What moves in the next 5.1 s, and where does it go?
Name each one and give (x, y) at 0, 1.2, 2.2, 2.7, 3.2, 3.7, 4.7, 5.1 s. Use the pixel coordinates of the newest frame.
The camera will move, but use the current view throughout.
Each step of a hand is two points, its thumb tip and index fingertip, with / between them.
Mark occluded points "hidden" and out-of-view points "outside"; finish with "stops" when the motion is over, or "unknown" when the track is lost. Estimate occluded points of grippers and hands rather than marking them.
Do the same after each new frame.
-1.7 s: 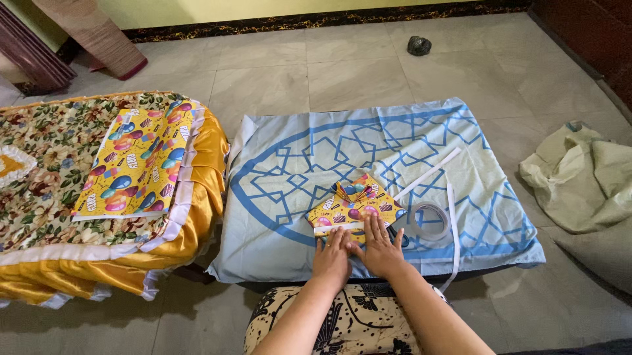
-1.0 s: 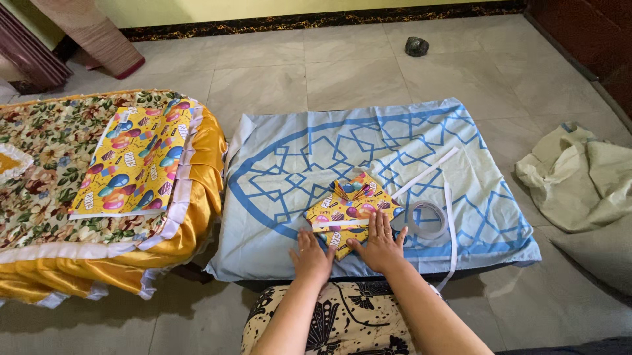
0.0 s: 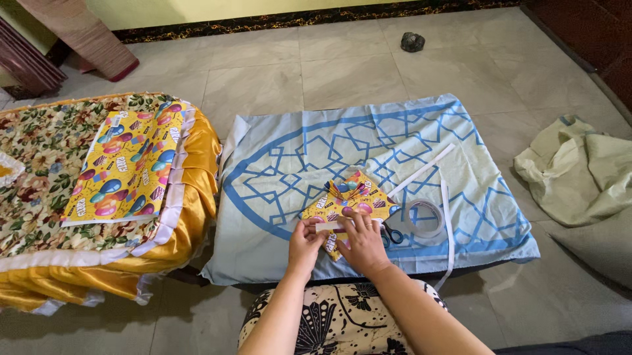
left hand: (326, 231)/(320, 222) (332, 216)/(333, 210) (328, 231)/(331, 229) (321, 226)/(319, 221) (322, 228)/(313, 221) (322, 232)/(317, 225) (320, 232)/(322, 229) (326, 231)/(329, 228)
right hand: (338, 242)/(340, 218) (361, 221)/(369, 198) (358, 231)/(356, 229) (361, 227)/(364, 227) stops

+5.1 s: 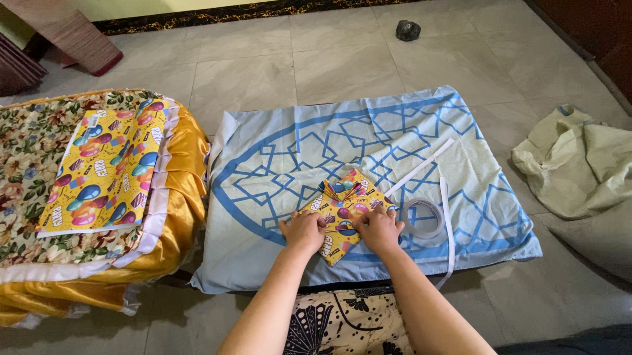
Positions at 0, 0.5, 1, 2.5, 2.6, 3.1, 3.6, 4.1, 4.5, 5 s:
left hand: (320, 231)/(323, 228) (326, 225)/(322, 218) (337, 231)/(326, 219) (326, 227)/(332, 223) (325, 226)/(333, 220) (332, 226)/(328, 225) (335, 231)/(318, 215) (317, 219)/(318, 217) (325, 224)/(324, 222) (316, 224)/(307, 223)
right hand: (354, 226)/(361, 225) (355, 223)/(364, 222) (354, 224)/(364, 222) (343, 229)/(344, 216) (343, 230)/(343, 218) (344, 221)/(347, 220) (339, 226)/(354, 223) (334, 229)/(330, 225) (338, 226)/(334, 223) (337, 226)/(335, 225)

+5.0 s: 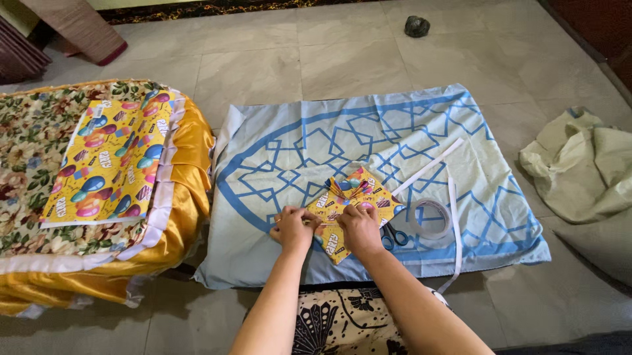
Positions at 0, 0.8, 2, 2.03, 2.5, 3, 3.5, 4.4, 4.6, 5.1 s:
pleated strip of yellow wrapping paper: (330, 223) (325, 222) (327, 241) (327, 241) (327, 245) (329, 244) (327, 241) (325, 241) (324, 241) (309, 187)
black-handled scissors: (390, 229) (390, 229) (390, 229) (390, 229) (390, 229) (390, 229) (382, 237) (390, 240) (399, 246) (372, 287)
left hand: (320, 222)/(311, 220) (309, 218)/(300, 223) (327, 241)/(328, 237) (327, 241)/(328, 237) (324, 239)/(329, 238) (329, 240)/(329, 237) (322, 235)/(323, 231) (319, 235)/(321, 229) (318, 236)/(320, 230) (308, 192)/(310, 184)
right hand: (342, 224)/(339, 223) (341, 223)/(338, 222) (333, 244)/(338, 242) (333, 246)/(336, 243) (330, 248)/(331, 243) (334, 244)/(333, 244) (389, 229)/(389, 225) (389, 248)/(402, 239) (400, 254)/(408, 250) (372, 274)/(360, 254)

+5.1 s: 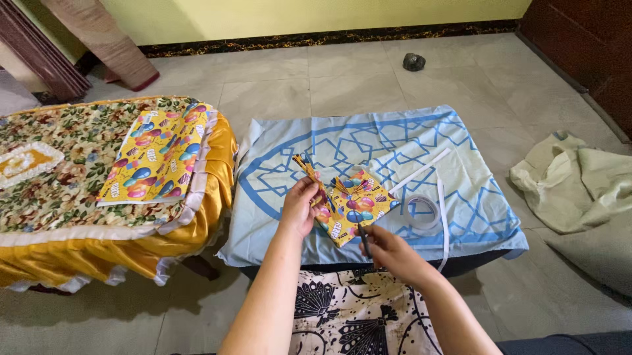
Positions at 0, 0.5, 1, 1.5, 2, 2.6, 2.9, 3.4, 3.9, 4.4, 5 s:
black-handled scissors: (363, 237) (348, 244) (346, 240) (345, 239) (346, 238) (347, 236) (347, 235) stops
right hand: (367, 245)/(357, 231) (352, 260)/(348, 241) (350, 256)/(346, 242) (350, 256)/(347, 240) (352, 256)/(348, 242) (352, 254)/(350, 242) (351, 253)/(350, 240) (351, 251)/(351, 237) (349, 250)/(349, 237) (350, 250)/(352, 237) (354, 249)/(353, 235)

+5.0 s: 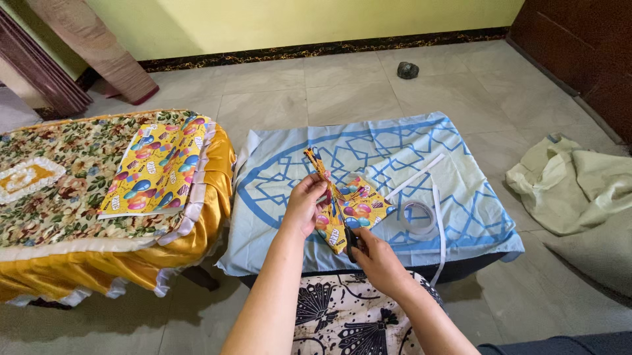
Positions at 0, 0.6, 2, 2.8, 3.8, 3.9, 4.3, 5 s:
pleated strip of yellow wrapping paper: (324, 177) (326, 178) (334, 183) (335, 182) (339, 187) stops
left hand: (324, 183)/(327, 178) (326, 184)/(328, 180) (332, 186)/(336, 182) (334, 187)/(338, 182) stops

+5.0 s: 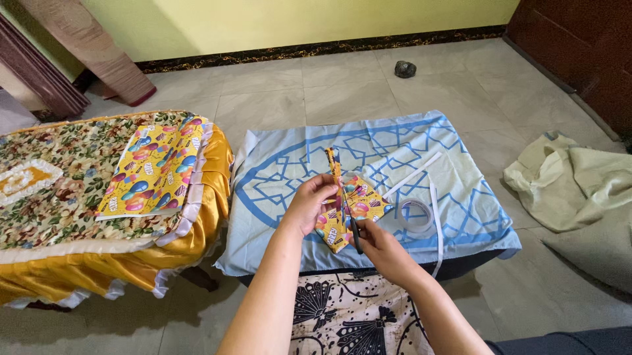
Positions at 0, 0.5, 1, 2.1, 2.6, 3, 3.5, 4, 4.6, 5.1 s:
pleated strip of yellow wrapping paper: (338, 184) (348, 192) (348, 193) (349, 193) (349, 194) (351, 195) (352, 196) (352, 197) (351, 200) (353, 204)
black-handled scissors: (354, 225) (356, 220) (356, 220) (355, 218) (354, 217) (356, 215) (358, 215) (358, 210) stops
left hand: (335, 187)/(338, 184) (344, 195)/(346, 188) (345, 196)/(347, 190) (345, 196)/(347, 190) (346, 196)/(348, 190) (347, 197)/(349, 190) (348, 197)/(350, 191) (348, 197)/(349, 191) (348, 200)/(350, 190) (350, 202)/(352, 193)
right hand: (355, 240)/(353, 230) (360, 236)/(354, 223) (360, 236)/(352, 223) (358, 235)/(351, 221) (357, 233)/(350, 221) (358, 231)/(350, 220) (358, 229)/(351, 217) (360, 224)/(354, 212) stops

